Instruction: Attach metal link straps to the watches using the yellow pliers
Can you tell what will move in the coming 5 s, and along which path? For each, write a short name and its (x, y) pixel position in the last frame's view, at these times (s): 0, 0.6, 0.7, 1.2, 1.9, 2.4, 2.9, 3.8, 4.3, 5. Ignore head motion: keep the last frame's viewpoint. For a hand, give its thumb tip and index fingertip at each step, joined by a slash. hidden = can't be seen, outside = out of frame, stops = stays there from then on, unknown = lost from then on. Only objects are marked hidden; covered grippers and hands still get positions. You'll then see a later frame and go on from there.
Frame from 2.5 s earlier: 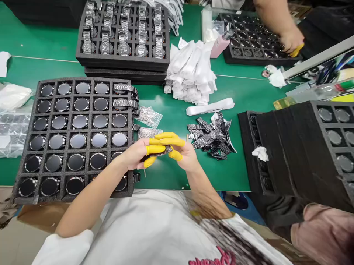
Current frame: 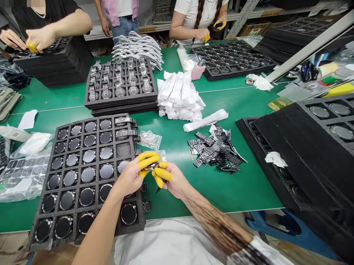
round black watch case: (150, 164) (149, 168) (149, 168) (133, 163) (135, 157) (132, 158) (147, 165) (147, 165) (148, 167) (147, 169)
dark metal link strap: (158, 179) (158, 178) (158, 177) (148, 174) (141, 166) (139, 167) (158, 161) (156, 160) (157, 163) (157, 164)
left hand: (147, 168)/(161, 157) (154, 171)/(163, 162) (154, 172)/(161, 160) (143, 161)/(138, 157) (146, 154)/(138, 151) (147, 156)/(141, 149) (156, 168)/(153, 156) (155, 168)/(154, 159) (157, 172)/(158, 161) (158, 173)/(158, 162)
right hand: (156, 168)/(154, 176) (154, 166)/(154, 173) (154, 165)/(154, 172) (154, 175)/(156, 175) (157, 159)/(159, 157) (172, 158)/(168, 159) (167, 164)/(163, 169) (165, 166)/(159, 164) (163, 164)/(158, 161) (161, 164)/(157, 159)

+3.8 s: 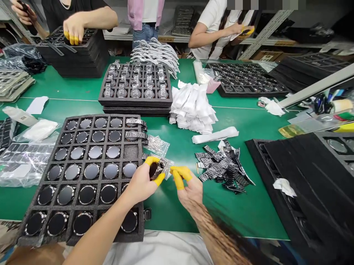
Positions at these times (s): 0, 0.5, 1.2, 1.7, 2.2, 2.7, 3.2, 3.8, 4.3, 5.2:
round black watch case: (155, 170) (156, 172) (155, 174) (155, 174) (158, 173) (156, 172) (157, 171) (159, 178) (137, 155) (131, 151)
dark metal link strap: (164, 166) (165, 169) (165, 171) (165, 175) (164, 178) (162, 178) (163, 179) (167, 180) (147, 153) (136, 151)
left hand: (162, 174)/(162, 164) (164, 179)/(166, 167) (166, 181)/(166, 168) (169, 180)/(168, 172) (149, 177)/(169, 165) (149, 176)/(169, 166) (163, 181)/(172, 174) (167, 179)/(172, 171) (135, 158)/(141, 141) unknown
right hand: (173, 173)/(167, 171) (172, 171)/(167, 167) (170, 171)/(165, 165) (175, 174)/(173, 171) (166, 183)/(159, 187) (164, 179)/(163, 187) (168, 174)/(165, 182) (171, 177)/(165, 185) (151, 157)/(147, 149) (174, 155)/(168, 144)

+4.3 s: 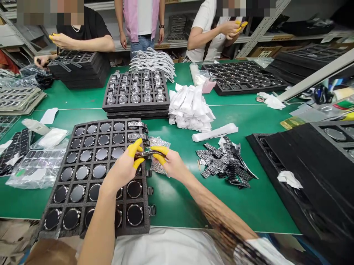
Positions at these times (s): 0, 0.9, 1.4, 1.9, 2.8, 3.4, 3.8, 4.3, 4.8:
dark metal link strap: (149, 152) (140, 151) stops
dark metal link strap: hidden hidden hidden (212, 181) (164, 199) (166, 194) (170, 208) (178, 190) (179, 197)
right hand: (153, 156)/(149, 149) (176, 154)/(170, 144) (204, 152)/(207, 150) (235, 191)/(238, 188) (178, 176)/(181, 179) (174, 188)/(174, 186) (180, 208)/(173, 192) (192, 193)/(191, 193) (184, 186)/(183, 191)

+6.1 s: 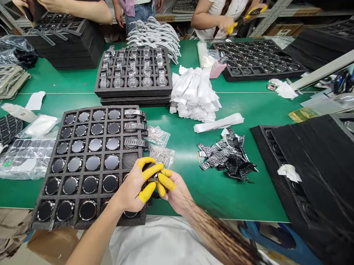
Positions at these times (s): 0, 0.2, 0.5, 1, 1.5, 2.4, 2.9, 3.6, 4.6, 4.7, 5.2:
round black watch case: (150, 172) (150, 175) (148, 177) (139, 170) (132, 165) (150, 177) (149, 181) (143, 174) (150, 174) (150, 173) (148, 176)
dark metal link strap: (158, 187) (158, 187) (159, 183) (170, 176) (139, 157) (159, 168) (162, 173) (151, 186) (155, 179) stops
left hand: (152, 181)/(164, 167) (154, 182)/(164, 170) (151, 179)/(156, 169) unknown
right hand: (158, 174)/(158, 183) (156, 175)/(156, 183) (158, 177)/(155, 181) (165, 173)/(161, 174) (179, 154)/(178, 154) (161, 175)/(166, 173) (166, 168)/(167, 170) (173, 174)/(166, 179) (156, 177)/(159, 187) (158, 174)/(158, 182) (153, 176)/(154, 182)

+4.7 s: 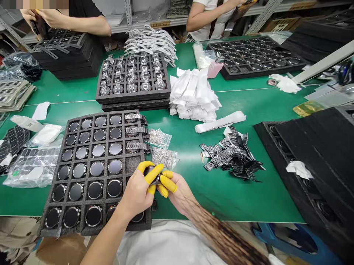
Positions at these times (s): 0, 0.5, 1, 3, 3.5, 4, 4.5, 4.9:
round black watch case: (153, 177) (151, 179) (148, 188) (134, 164) stops
dark metal link strap: (159, 183) (158, 184) (158, 188) (139, 163) stops
dark metal link strap: hidden hidden hidden (216, 157) (223, 211) (176, 221) (175, 224) (172, 223)
left hand: (150, 182)/(163, 166) (155, 186)/(164, 172) (149, 185)/(156, 170) unknown
right hand: (160, 177)/(162, 185) (156, 179)/(157, 186) (159, 188)/(158, 189) (219, 151)/(223, 154) (225, 199)/(224, 201) (185, 162)/(181, 162) (187, 198)/(188, 197) (177, 211)/(170, 208)

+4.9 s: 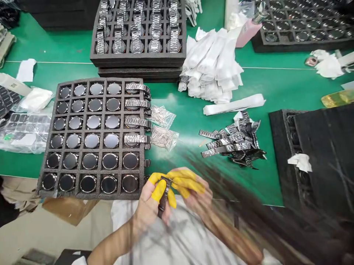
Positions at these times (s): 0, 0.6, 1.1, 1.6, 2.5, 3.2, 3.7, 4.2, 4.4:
round black watch case: (131, 160) (131, 160) (131, 161) (132, 161) (151, 168) (151, 170) (146, 179) (154, 187) (146, 179)
dark metal link strap: (164, 196) (165, 198) (169, 182) (176, 178) (159, 175) (159, 179) (159, 182) (166, 186) (153, 179)
left hand: (164, 180)/(168, 183) (168, 188)/(178, 189) (137, 173)/(139, 159) (133, 161)/(135, 155) (144, 171)/(162, 159) (154, 179)/(166, 164) (146, 177)/(151, 167) (156, 187)/(158, 178) (155, 177)/(150, 163)
right hand: (170, 186)/(164, 184) (174, 192)/(164, 174) (201, 181)/(195, 183) (176, 166)/(171, 171) (155, 175)/(158, 184) (156, 171)/(156, 178) (157, 180)/(150, 175) (166, 173)/(162, 173) (176, 148)/(175, 144)

